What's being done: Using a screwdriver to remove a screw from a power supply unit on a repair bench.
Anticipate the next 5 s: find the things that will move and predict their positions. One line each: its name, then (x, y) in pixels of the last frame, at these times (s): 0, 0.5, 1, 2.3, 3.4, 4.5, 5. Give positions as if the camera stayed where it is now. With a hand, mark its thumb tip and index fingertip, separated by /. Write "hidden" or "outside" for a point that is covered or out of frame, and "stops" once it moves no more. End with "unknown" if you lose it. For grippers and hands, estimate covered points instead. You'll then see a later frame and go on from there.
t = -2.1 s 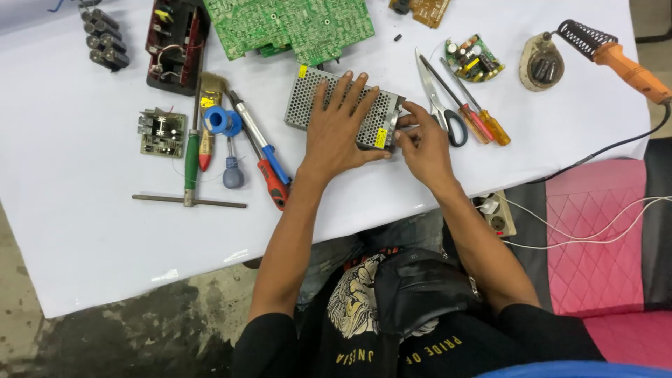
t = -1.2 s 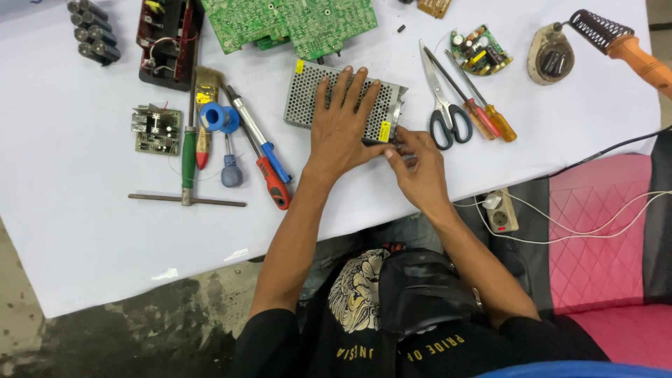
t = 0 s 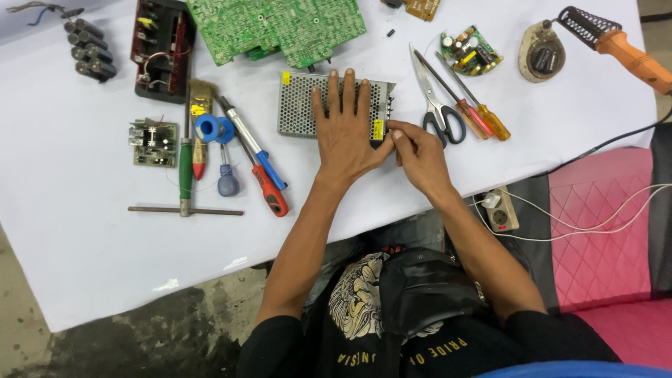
perforated metal power supply: (335, 107) (329, 106) (326, 104) (327, 107) (322, 110) stops
translucent red-handled screwdriver: (459, 101) (459, 101) (462, 104) (475, 76) (442, 68) (412, 43) (412, 46)
left hand: (396, 129)/(365, 80) (384, 118)/(364, 78) (381, 118)/(361, 77) (380, 121)/(360, 80) (376, 114)/(349, 78) stops
right hand: (397, 132)/(386, 123) (465, 126)/(470, 103) (478, 136)/(487, 118) (468, 81)/(471, 63) (437, 68)/(437, 56) (393, 48)/outside (392, 54)/(453, 3)

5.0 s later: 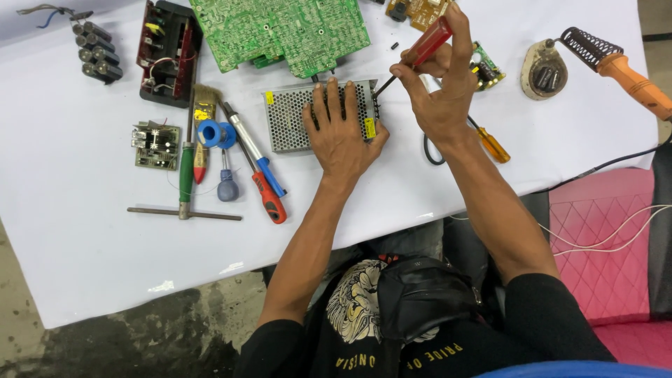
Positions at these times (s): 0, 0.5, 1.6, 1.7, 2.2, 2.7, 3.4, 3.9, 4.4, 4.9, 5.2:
translucent red-handled screwdriver: (412, 58) (405, 61) (384, 57) (380, 57) (379, 57) (376, 60) (375, 62) (375, 60) (379, 62) (372, 63) (371, 61)
left hand: (376, 120)/(349, 85) (374, 121)/(341, 87) (372, 117)/(330, 84) stops
right hand: (392, 64)/(454, 18) (386, 68)/(444, 18) (367, 68)/(406, 14) (366, 67)/(396, 11) (381, 45)/(375, 10) (384, 38)/(366, 17) (388, 38)/(363, 12) (364, 73)/(362, 11) (382, 34)/(370, 14) (384, 41)/(359, 8) (385, 36)/(354, 15)

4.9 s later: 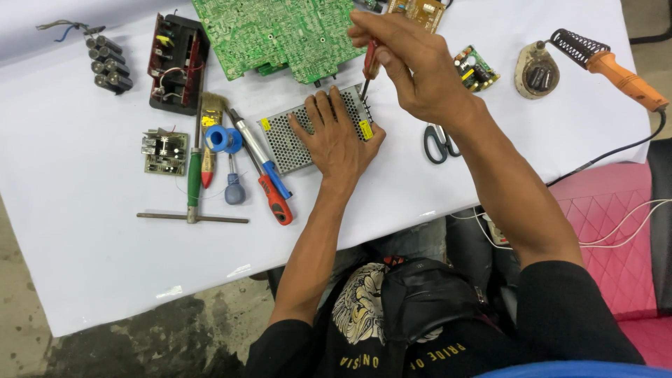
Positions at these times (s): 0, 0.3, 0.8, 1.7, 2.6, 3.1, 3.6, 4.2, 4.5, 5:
translucent red-handled screwdriver: (371, 66) (369, 64) (371, 66) (372, 63) (374, 62) (402, 70) (400, 69) (377, 75) (374, 80) (380, 74)
right hand: (381, 45)/(357, 15) (382, 41)/(352, 22) (352, 51)/(359, 26) (382, 37)/(367, 8) (361, 54)/(361, 14) (401, 51)/(417, 15) (399, 51)/(414, 17) (375, 63)/(360, 33) (374, 63)/(358, 45) (365, 69)/(374, 39)

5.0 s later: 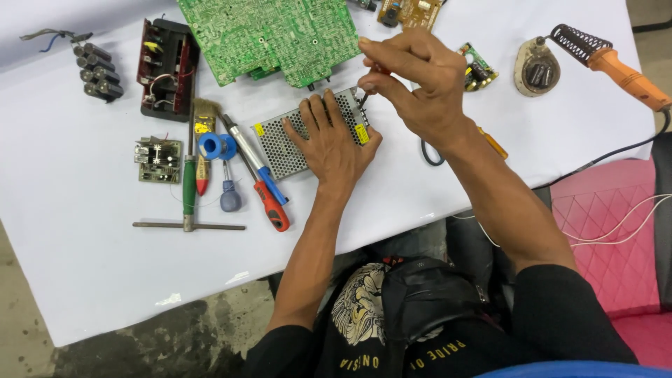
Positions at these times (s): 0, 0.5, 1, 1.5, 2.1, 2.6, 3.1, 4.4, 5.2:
translucent red-handled screwdriver: (374, 80) (375, 81) (367, 82) (370, 79) (373, 79) (372, 75) (370, 75) (402, 80) (403, 80)
left hand: (370, 126)/(326, 92) (369, 127)/(348, 87) stops
right hand: (359, 74)/(367, 44) (374, 56)/(375, 36) (353, 59)/(350, 43) (377, 55)/(359, 40) (372, 53)/(367, 39) (387, 54)/(366, 28) (377, 60)/(366, 26) (417, 65)/(436, 20) (413, 68)/(435, 28)

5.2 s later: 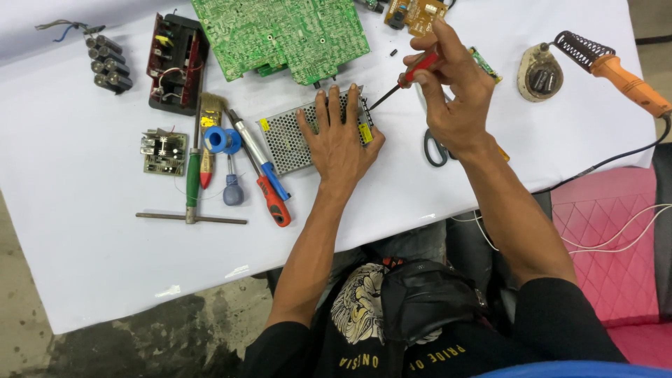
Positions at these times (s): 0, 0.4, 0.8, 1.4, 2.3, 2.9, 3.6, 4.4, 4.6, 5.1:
translucent red-handled screwdriver: (407, 78) (407, 80) (403, 80) (402, 81) (386, 79) (375, 85) (379, 89) (381, 84) stops
right hand: (418, 67)/(441, 27) (420, 68)/(444, 26) (413, 71)/(436, 30) (410, 72)/(433, 33) (376, 69)/(376, 40) (376, 64)/(370, 43) (384, 66)/(378, 47) (390, 68)/(384, 34) (376, 70)/(375, 45) (395, 68)/(392, 32)

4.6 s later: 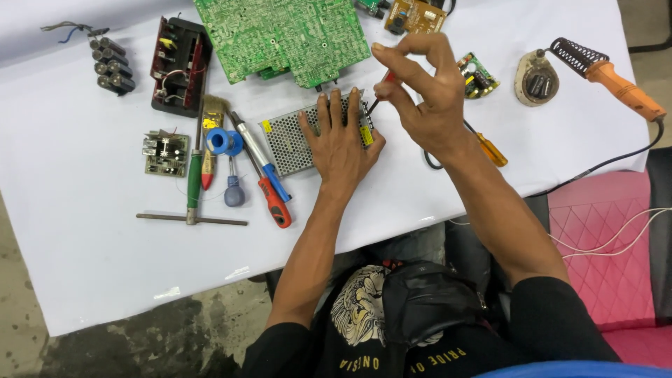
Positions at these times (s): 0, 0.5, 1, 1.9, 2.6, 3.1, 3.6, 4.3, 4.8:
translucent red-handled screwdriver: (384, 87) (387, 90) (384, 94) (413, 91) (389, 96) stops
right hand: (378, 75)/(378, 51) (397, 73)/(395, 38) (374, 94)/(384, 48) (416, 80)/(444, 38) (384, 85)/(384, 58) (403, 80)/(390, 54) (402, 89)/(380, 61) (411, 84)/(392, 52) (379, 92)/(385, 61)

